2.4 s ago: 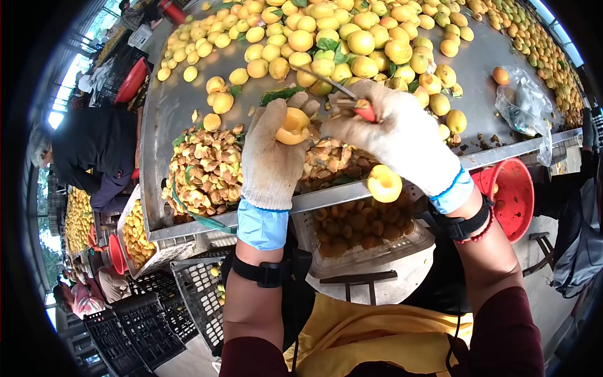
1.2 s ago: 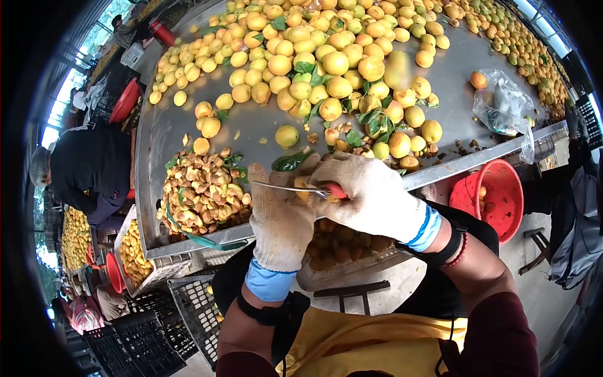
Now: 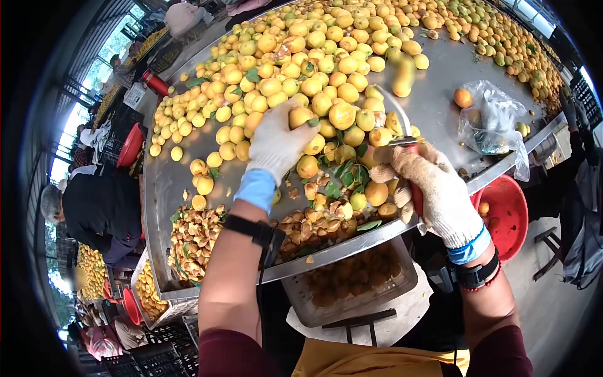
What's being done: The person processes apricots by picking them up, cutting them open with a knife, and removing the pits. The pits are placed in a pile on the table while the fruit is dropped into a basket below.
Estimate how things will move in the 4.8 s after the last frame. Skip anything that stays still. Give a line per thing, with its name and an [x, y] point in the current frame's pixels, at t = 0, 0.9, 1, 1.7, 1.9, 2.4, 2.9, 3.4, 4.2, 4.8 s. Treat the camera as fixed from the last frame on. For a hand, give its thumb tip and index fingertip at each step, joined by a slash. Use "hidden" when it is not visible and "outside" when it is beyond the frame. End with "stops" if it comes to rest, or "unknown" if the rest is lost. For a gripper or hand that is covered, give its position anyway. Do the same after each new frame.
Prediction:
curved knife with red handle: [409, 143] [291, 257] [286, 260] [275, 264] [272, 269] [252, 265] [277, 248] [261, 283] [261, 282] [263, 265]
large yellow-orange apricot: [301, 118] [241, 245] [243, 247] [244, 257] [245, 261] [236, 257] [222, 254] [231, 263] [226, 271] [230, 253]
left hand: [309, 125]/[293, 105] [246, 269]/[240, 221] [238, 268]/[240, 224] [231, 267]/[237, 231] [253, 271]/[232, 234] [230, 277]/[229, 234] [186, 264]/[225, 222] [186, 272]/[242, 228] [180, 277]/[245, 238] [194, 259]/[228, 226]
right hand: [400, 151]/[383, 156] [281, 274]/[288, 272] [275, 277]/[280, 273] [262, 282]/[264, 261] [255, 285]/[258, 257] [256, 294]/[254, 267] [269, 262]/[269, 267] [256, 298]/[265, 283] [252, 296]/[262, 271] [252, 284]/[273, 264]

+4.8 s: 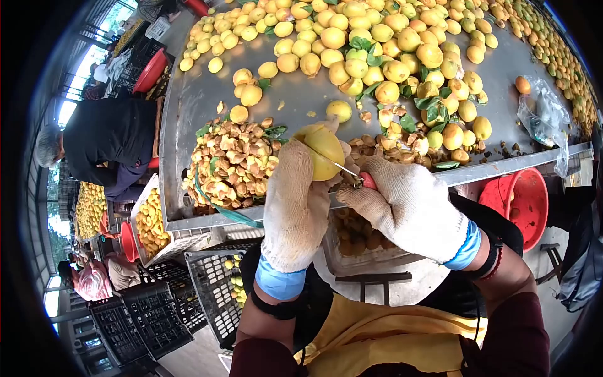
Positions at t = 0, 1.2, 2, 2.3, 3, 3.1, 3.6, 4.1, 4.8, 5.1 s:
curved knife with red handle: [358, 177] [351, 176] [350, 174] [355, 173] [434, 132] [408, 149] [344, 187] [333, 198] [392, 208] [573, 206]
large yellow-orange apricot: [318, 153] [322, 157] [325, 158] [327, 157] [296, 151] [317, 162] [315, 174] [317, 170] [384, 168] [547, 144]
left hand: [272, 148]/[318, 119] [293, 150]/[333, 132] [284, 138]/[328, 128] [284, 136]/[337, 129] [241, 143]/[322, 127] [262, 141]/[340, 135] [273, 153]/[322, 133] [258, 165]/[319, 143] [343, 135]/[396, 138] [556, 103]/[548, 131]
right hand: [344, 199]/[365, 180] [338, 195]/[358, 168] [344, 190]/[364, 169] [346, 187]/[357, 164] [429, 151]/[411, 172] [412, 161]/[396, 184] [339, 191]/[346, 229] [335, 206]/[335, 238] [395, 198]/[384, 240] [579, 198]/[564, 256]

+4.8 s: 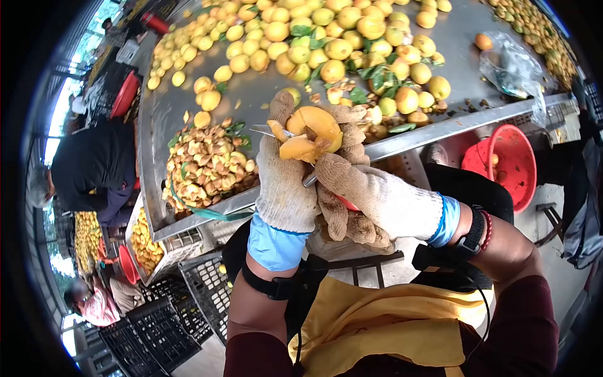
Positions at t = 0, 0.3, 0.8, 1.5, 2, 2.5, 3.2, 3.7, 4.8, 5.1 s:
curved knife with red handle: [322, 172] [550, 140] [566, 174] [323, 136] [341, 122] [282, 150] [325, 110] [393, 59] [350, 45] [280, 68]
large yellow-orange apricot: [312, 135] [507, 83] [491, 169] [311, 189] [281, 185] [253, 178] [280, 166] [286, 166] [324, 164] [305, 143]
left hand: [262, 112]/[321, 105] [502, 34]/[507, 72] [498, 169]/[503, 138] [291, 169]/[314, 147] [234, 169]/[271, 136] [209, 172]/[240, 124] [262, 164]/[269, 122] [273, 158]/[288, 144] [296, 133]/[313, 128] [290, 110]/[313, 106]
right hand: [321, 160]/[325, 207] [556, 131]/[552, 200] [556, 178]/[542, 166] [312, 194]/[294, 154] [318, 167]/[303, 148] [272, 199]/[276, 187] [293, 168]/[288, 151] [347, 62]/[320, 72] [302, 59]/[279, 75] [239, 108]/[225, 82]

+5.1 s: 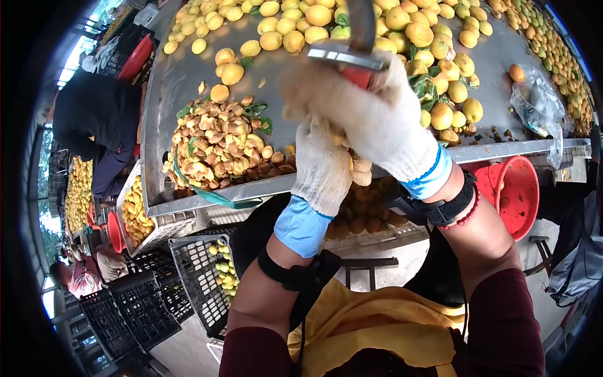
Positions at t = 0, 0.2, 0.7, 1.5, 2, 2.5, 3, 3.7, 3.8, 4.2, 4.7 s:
curved knife with red handle: [358, 58] [405, 15] [337, 72] [367, 112] [410, 95] [435, 91] [446, 69] [380, 146] [374, 142] [366, 145] [362, 154]
large yellow-orange apricot: [339, 141] [348, 135] [296, 97] [341, 134] [307, 133] [352, 225] hidden hidden hidden hidden hidden
small yellow-green apricot: [320, 88] [320, 88] [320, 88] [320, 88] [320, 88] [320, 88] [320, 75] [337, 152] [336, 150] [330, 148] [312, 132]
left hand: [330, 103]/[354, 103] [324, 97]/[352, 95] [291, 94]/[295, 79] [332, 125]/[343, 113] [304, 128]/[303, 105] [331, 217]/[332, 185] [332, 96]/[319, 64] [350, 171]/[333, 119] [353, 164]/[335, 110] [349, 181]/[344, 111] [286, 132]/[310, 83]
right hand: [298, 91]/[282, 55] [370, 23]/[342, 58] [321, 96]/[328, 80] [363, 139]/[368, 123] [404, 121]/[399, 113] [425, 109]/[414, 109] [456, 72]/[425, 101] [377, 161]/[367, 156] [367, 158]/[359, 158] [395, 133]/[361, 165] [359, 177]/[341, 189]

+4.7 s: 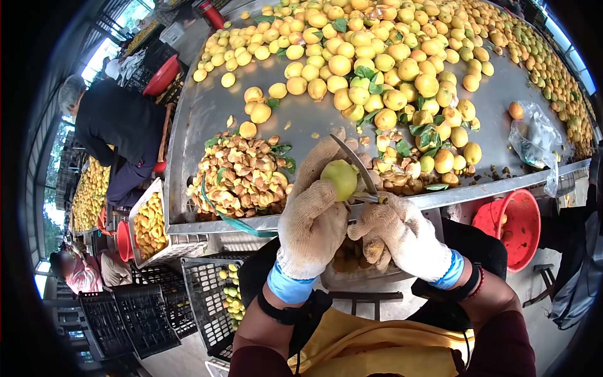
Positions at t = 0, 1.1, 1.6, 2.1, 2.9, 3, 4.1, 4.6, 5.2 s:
curved knife with red handle: [374, 197] [380, 195] [378, 192] [374, 207] [373, 216] [373, 212] [366, 197] [362, 182] [362, 187]
small yellow-green apricot: [338, 180] [345, 184] [343, 182] [336, 172] [346, 191] [344, 186] [331, 164] [340, 160] [336, 164]
left hand: [321, 180]/[337, 139] [355, 211]/[345, 158] [347, 198]/[346, 155] [345, 199]/[333, 141] [351, 215]/[336, 155] [353, 207]/[340, 156] [303, 152]/[334, 137] [317, 153]/[348, 140] [296, 150]/[343, 139]
right hand: [371, 215]/[356, 224] [379, 209]/[368, 227] [375, 206]/[365, 220] [367, 225]/[363, 235] [357, 242]/[362, 240] [355, 233]/[359, 231] [359, 210]/[357, 232] [354, 196]/[351, 213] [355, 201]/[353, 221]

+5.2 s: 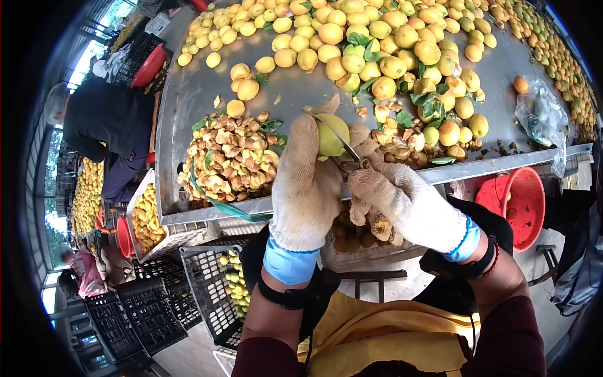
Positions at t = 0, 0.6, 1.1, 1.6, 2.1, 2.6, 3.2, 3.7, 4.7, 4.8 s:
curved knife with red handle: [362, 162] [376, 168] [376, 174] [378, 183] [409, 151] [387, 131] [398, 154] [419, 123] [408, 147] [403, 144]
small yellow-green apricot: [329, 136] [345, 144] [343, 152] [356, 167] [324, 143] [375, 172] [378, 192] [403, 154] [383, 160] [387, 173]
left hand: [281, 122]/[337, 108] [360, 143]/[354, 112] [367, 158]/[350, 122] [373, 185]/[351, 125] [361, 159]/[317, 107] [410, 198]/[371, 119] [405, 215]/[385, 148] [426, 182]/[398, 109] [416, 161]/[389, 131] [392, 139]/[382, 128]
right hand: [353, 179]/[352, 202] [364, 185]/[365, 151] [357, 194]/[358, 162] [371, 215]/[358, 199] [399, 173]/[379, 162] [375, 147]/[364, 155] [378, 190]/[366, 172] [404, 144]/[389, 123] [378, 176]/[378, 145] [383, 169]/[381, 141]

